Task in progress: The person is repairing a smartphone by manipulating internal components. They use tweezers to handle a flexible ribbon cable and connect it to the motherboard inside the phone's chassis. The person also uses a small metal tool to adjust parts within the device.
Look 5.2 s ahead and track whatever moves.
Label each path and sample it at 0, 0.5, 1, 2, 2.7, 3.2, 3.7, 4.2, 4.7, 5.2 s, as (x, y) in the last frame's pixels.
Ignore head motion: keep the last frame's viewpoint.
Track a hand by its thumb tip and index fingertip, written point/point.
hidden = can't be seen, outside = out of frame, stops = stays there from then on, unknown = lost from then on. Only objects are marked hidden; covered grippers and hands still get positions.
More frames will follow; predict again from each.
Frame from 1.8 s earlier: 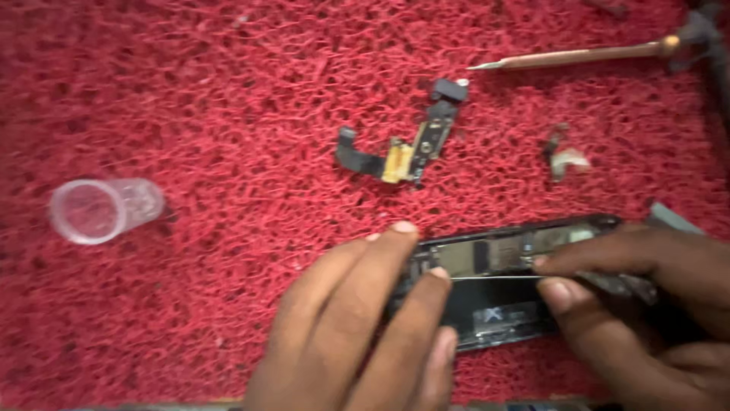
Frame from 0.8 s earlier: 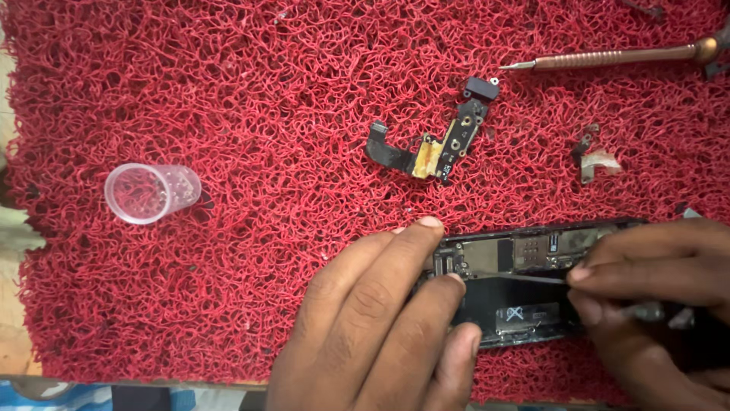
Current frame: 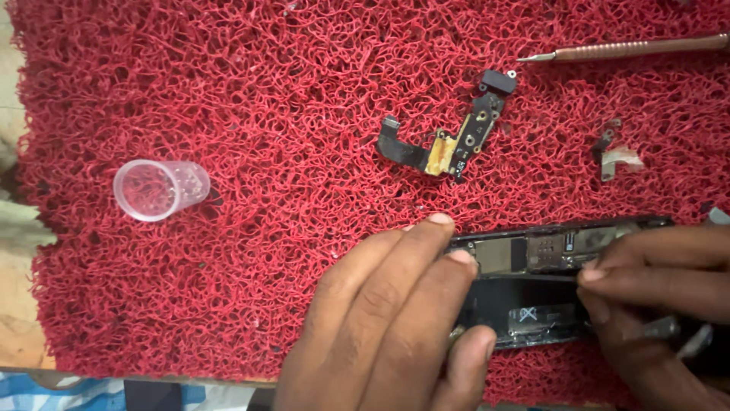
metal tweezers: (675, 335) (682, 360) (681, 362) (653, 347) (634, 389) outside outside outside outside outside
opened black smartphone: (550, 285) (541, 283) (541, 284) (542, 282) (553, 275) (556, 295) (562, 295) stops
thin grey antenna cable: (530, 276) (524, 286) (525, 281) (520, 275) (540, 272) (533, 290) (525, 291) (528, 290) (542, 293) (529, 289)
left hand: (484, 328)/(461, 266) (485, 325)/(451, 285) (486, 324)/(446, 298) (491, 321)/(458, 285) (478, 310)/(460, 282) (473, 314)/(460, 291) (478, 314)/(458, 293) (491, 318)/(456, 289) (492, 321)/(464, 289) (481, 316)/(467, 284)
right hand: (596, 306)/(589, 272) (576, 303)/(582, 278) (570, 302)/(580, 284) (564, 293)/(578, 284) (684, 289)/(723, 261) (574, 387)/(571, 341) (560, 382)/(581, 334) (550, 375)/(572, 326) (570, 332)/(608, 293) (573, 305)/(596, 280)

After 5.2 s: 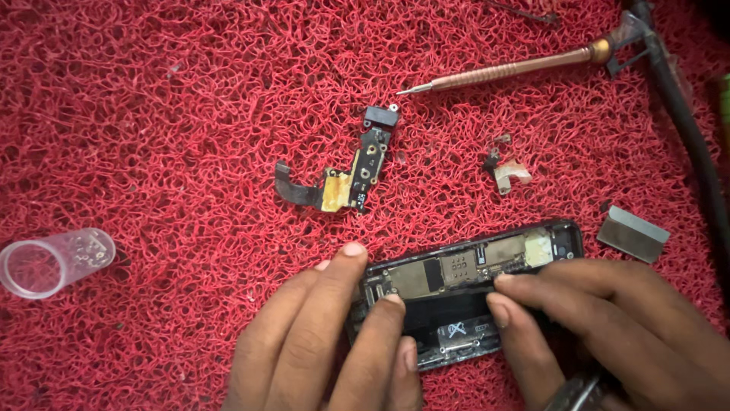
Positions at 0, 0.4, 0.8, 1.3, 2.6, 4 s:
metal tweezers: (577, 394) (577, 385) (579, 376) hidden hidden hidden
thin grey antenna cable: (447, 293) (459, 288) (461, 288) (450, 301) (462, 293) (466, 301)
left hand: (399, 326)/(382, 298) (401, 319)/(413, 289) (400, 314)/(421, 290) (409, 336)/(381, 311) (403, 322)/(415, 290) (404, 322)/(416, 288)
right hand: (496, 303)/(510, 277) (492, 298)/(519, 272) (498, 297)/(520, 276) (505, 302)/(515, 288) (494, 306)/(514, 288) (519, 343)/(503, 319)

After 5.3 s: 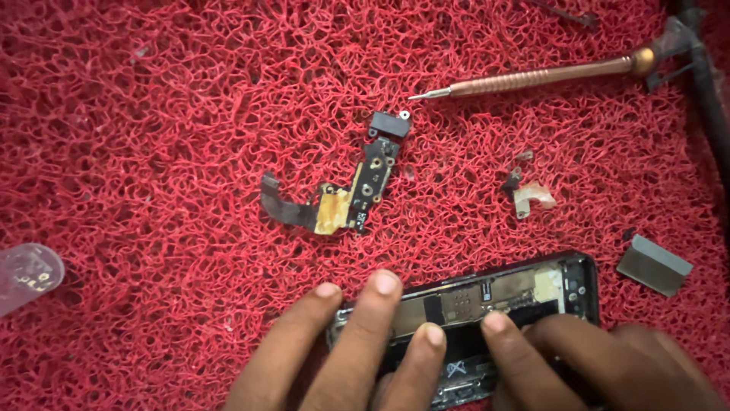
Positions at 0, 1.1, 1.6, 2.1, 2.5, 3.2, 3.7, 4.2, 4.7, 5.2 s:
metal tweezers: hidden (666, 354) (609, 356) (585, 357) (580, 350) outside outside outside outside outside
opened black smartphone: (470, 333) (461, 340) (463, 323) (465, 309) (446, 350) (437, 389) (448, 394) (435, 406) (438, 399) outside
left hand: (410, 342)/(426, 319) (429, 359)/(452, 322) unknown
right hand: (505, 397)/(490, 333) (568, 312)/(599, 266) (589, 333)/(551, 323) (589, 348)/(549, 350) (633, 344)/(603, 293) outside outside outside outside outside

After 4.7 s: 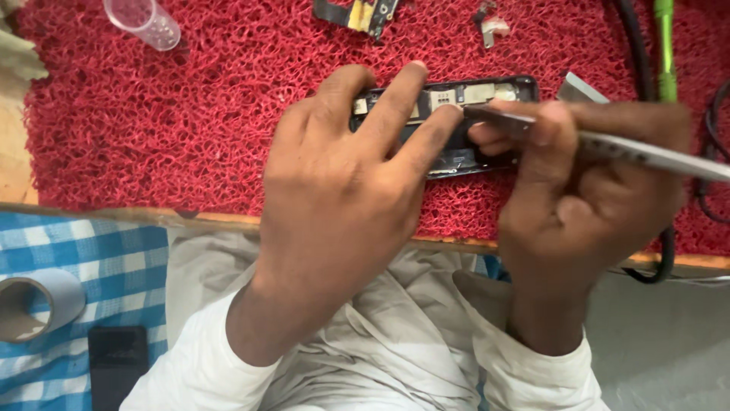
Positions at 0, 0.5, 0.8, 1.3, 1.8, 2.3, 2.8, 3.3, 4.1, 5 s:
metal tweezers: (605, 145) (651, 177) (637, 132) (558, 148) (504, 159) (508, 151) (515, 152) (504, 169) (517, 168) outside
opened black smartphone: (449, 130) (449, 136) (448, 133) (457, 133) (453, 122) (451, 118) (453, 109) (456, 102) (467, 110) (466, 124)
left hand: (416, 149)/(443, 101) (413, 160)/(441, 111) (409, 157)/(439, 107) (404, 155)/(412, 97) (410, 156)/(377, 106) (431, 169)/(390, 101) (432, 161)/(395, 99) (440, 152)/(401, 100) (441, 160)/(404, 107) (430, 175)/(399, 113)
right hand: (555, 121)/(562, 122) (569, 122)/(575, 132) (626, 113)/(605, 120) (575, 114)/(561, 92) (516, 139)/(492, 98) (523, 127)/(499, 100) (523, 139)/(494, 92) (509, 157)/(485, 92) (528, 144)/(507, 96) outside

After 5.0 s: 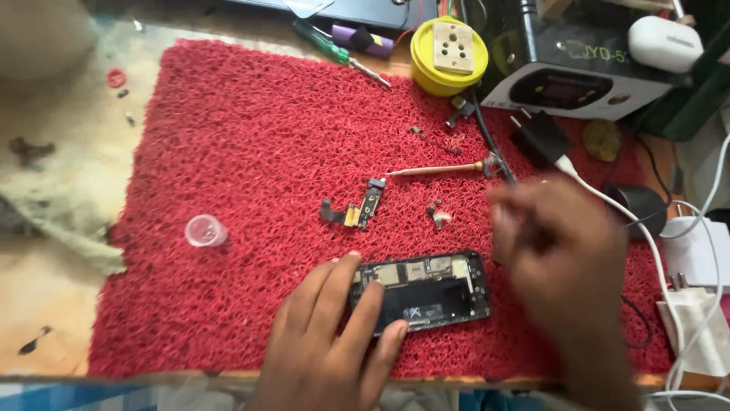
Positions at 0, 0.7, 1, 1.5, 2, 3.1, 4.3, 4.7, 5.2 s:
metal tweezers: (519, 217) (458, 133) (453, 138) (447, 135) (419, 276) (421, 275) (453, 331) (463, 339) (460, 339)
opened black smartphone: (420, 293) (415, 297) (413, 300) (408, 303) (402, 292) (407, 288) (418, 294) stops
thin black cable with connector: (443, 146) hidden hidden hidden hidden hidden (406, 286) stops
left hand: (400, 332)/(372, 288) (395, 340)/(366, 287) (393, 340)/(361, 282) (374, 339)/(344, 285) (375, 328)/(347, 275) (385, 323)/(368, 282) (390, 325)/(377, 291) (388, 321)/(376, 292) (388, 319)/(377, 289)
right hand: (494, 212)/(489, 192) (452, 150)/(456, 135) (453, 156)/(452, 139) (451, 147)/(453, 135) (429, 292)/(410, 272) (430, 293)/(413, 274) (438, 304)/(438, 280) (446, 311)/(445, 285) (446, 328)/(444, 290)

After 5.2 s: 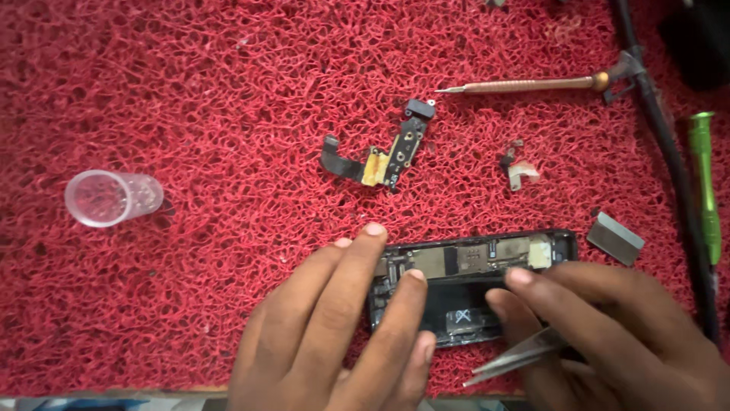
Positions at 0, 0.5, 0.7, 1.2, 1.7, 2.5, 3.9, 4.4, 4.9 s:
metal tweezers: (525, 352) (504, 346) (497, 364) (496, 357) (494, 359) (488, 354) (478, 340) (477, 351) (480, 339)
opened black smartphone: (473, 290) (465, 287) (465, 288) (459, 289) (457, 291) (457, 290) (457, 287) (463, 288) (464, 288)
thin black cable with connector: (465, 279) (444, 281) (440, 291) (439, 290) (438, 290) (436, 290) (444, 287) stops
left hand: (422, 324)/(410, 274) (416, 323)/(392, 276) (415, 321)/(388, 277) (412, 318)/(387, 275) (408, 320)/(384, 278) (412, 324)/(385, 279) (409, 319)/(401, 287) stops
right hand: (501, 319)/(516, 277) (487, 309)/(495, 280) (484, 331)/(486, 291) (475, 304)/(487, 285) (473, 305)/(487, 284) (469, 302)/(483, 281) (473, 311)/(489, 282) (476, 324)/(489, 293) (480, 326)/(494, 284)

